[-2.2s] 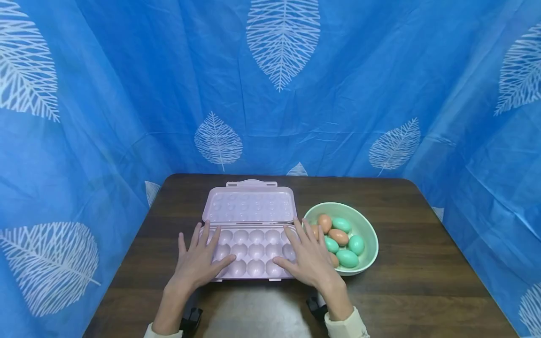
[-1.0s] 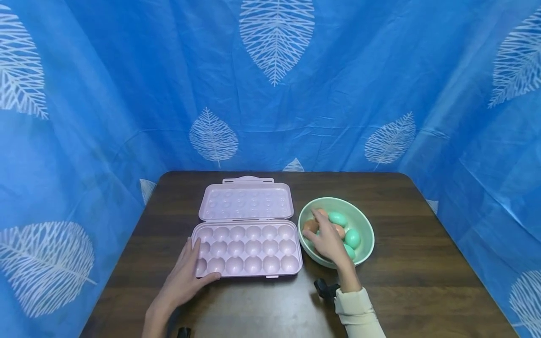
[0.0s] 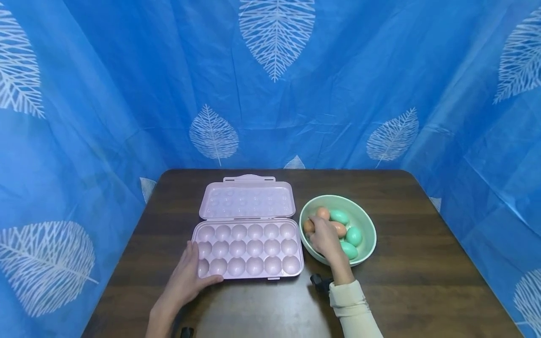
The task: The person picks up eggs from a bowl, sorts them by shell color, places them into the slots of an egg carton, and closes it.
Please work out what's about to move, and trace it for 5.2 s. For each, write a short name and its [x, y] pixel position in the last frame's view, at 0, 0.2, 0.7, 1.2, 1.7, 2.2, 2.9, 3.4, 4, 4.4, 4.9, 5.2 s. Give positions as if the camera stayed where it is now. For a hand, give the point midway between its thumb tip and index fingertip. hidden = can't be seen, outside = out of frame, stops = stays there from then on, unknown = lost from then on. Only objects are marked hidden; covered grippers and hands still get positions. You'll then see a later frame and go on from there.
brown egg: [309, 226] [308, 226] [308, 210] [244, 225] [207, 230] stops
right hand: [311, 227] [310, 230] [308, 213] [245, 224] [205, 232] [203, 234] [202, 225] [201, 229] [220, 217] [248, 216] [303, 204] [318, 202]

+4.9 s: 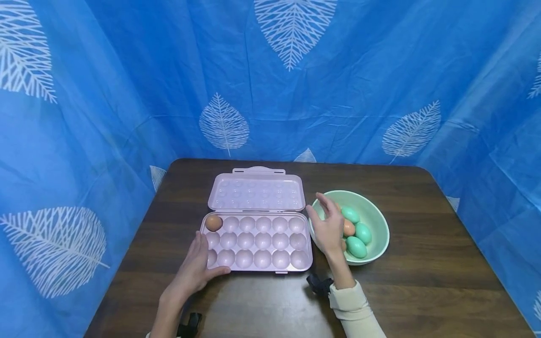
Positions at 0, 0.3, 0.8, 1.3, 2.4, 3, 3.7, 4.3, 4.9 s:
brown egg: [332, 212] [332, 212] [331, 212] [328, 213] [327, 212] [330, 201] [311, 199] [261, 208] [231, 218]
right hand: [315, 201] [331, 198] [334, 200] [332, 206] [331, 208] [333, 197] [311, 197] [262, 209] [230, 216]

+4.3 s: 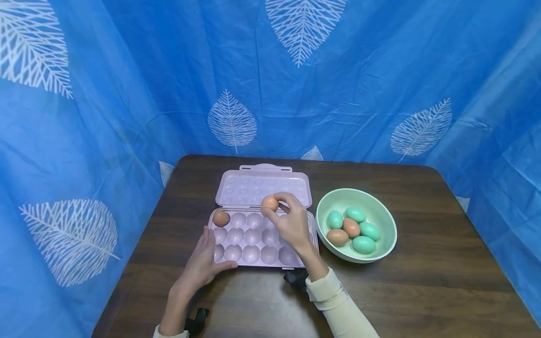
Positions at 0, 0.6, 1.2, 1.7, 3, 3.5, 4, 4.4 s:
brown egg: [270, 205] [238, 214] stops
right hand: [270, 205] [238, 212] [235, 216] [234, 216] [240, 213] [260, 213] [288, 216] [327, 210]

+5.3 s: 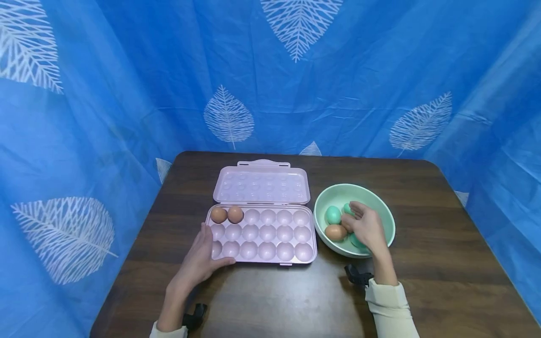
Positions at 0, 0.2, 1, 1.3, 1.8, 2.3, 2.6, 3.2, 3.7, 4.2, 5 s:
brown egg: [347, 223] [347, 222] [341, 219] [341, 217] [342, 209] [329, 206] [302, 207] [256, 214] [248, 214] stops
right hand: [350, 210] [352, 214] [344, 217] [345, 214] [345, 210] [331, 204] [303, 206] [256, 213] [248, 214] stops

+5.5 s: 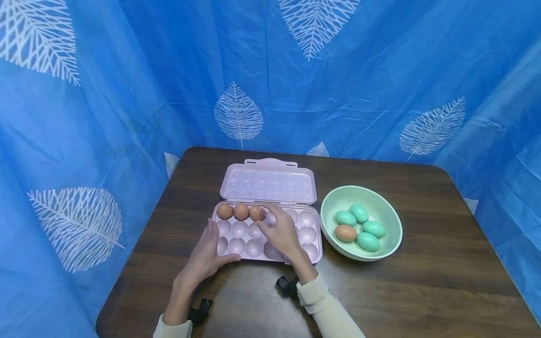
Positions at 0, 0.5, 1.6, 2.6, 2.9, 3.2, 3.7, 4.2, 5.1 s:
brown egg: [346, 233] [346, 233] [346, 233] [336, 230] [336, 229] [337, 225] [339, 214] [310, 210] [273, 213]
right hand: [261, 213] [281, 216] [346, 228] [336, 227] [338, 227] [339, 223] [339, 213] [310, 210] [274, 212]

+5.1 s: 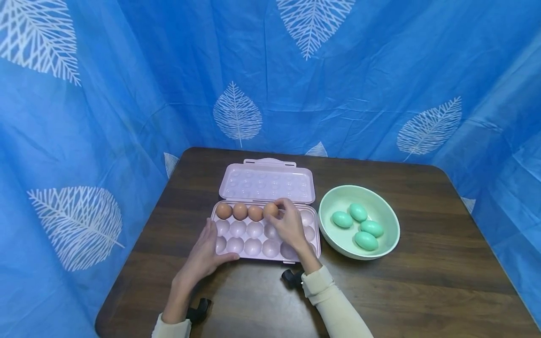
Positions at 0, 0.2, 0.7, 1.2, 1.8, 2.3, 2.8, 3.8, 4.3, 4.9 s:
right hand: [272, 210] [273, 211] [272, 212] [272, 213] [272, 213] [276, 211] [296, 207] [344, 208] [339, 217] [338, 219]

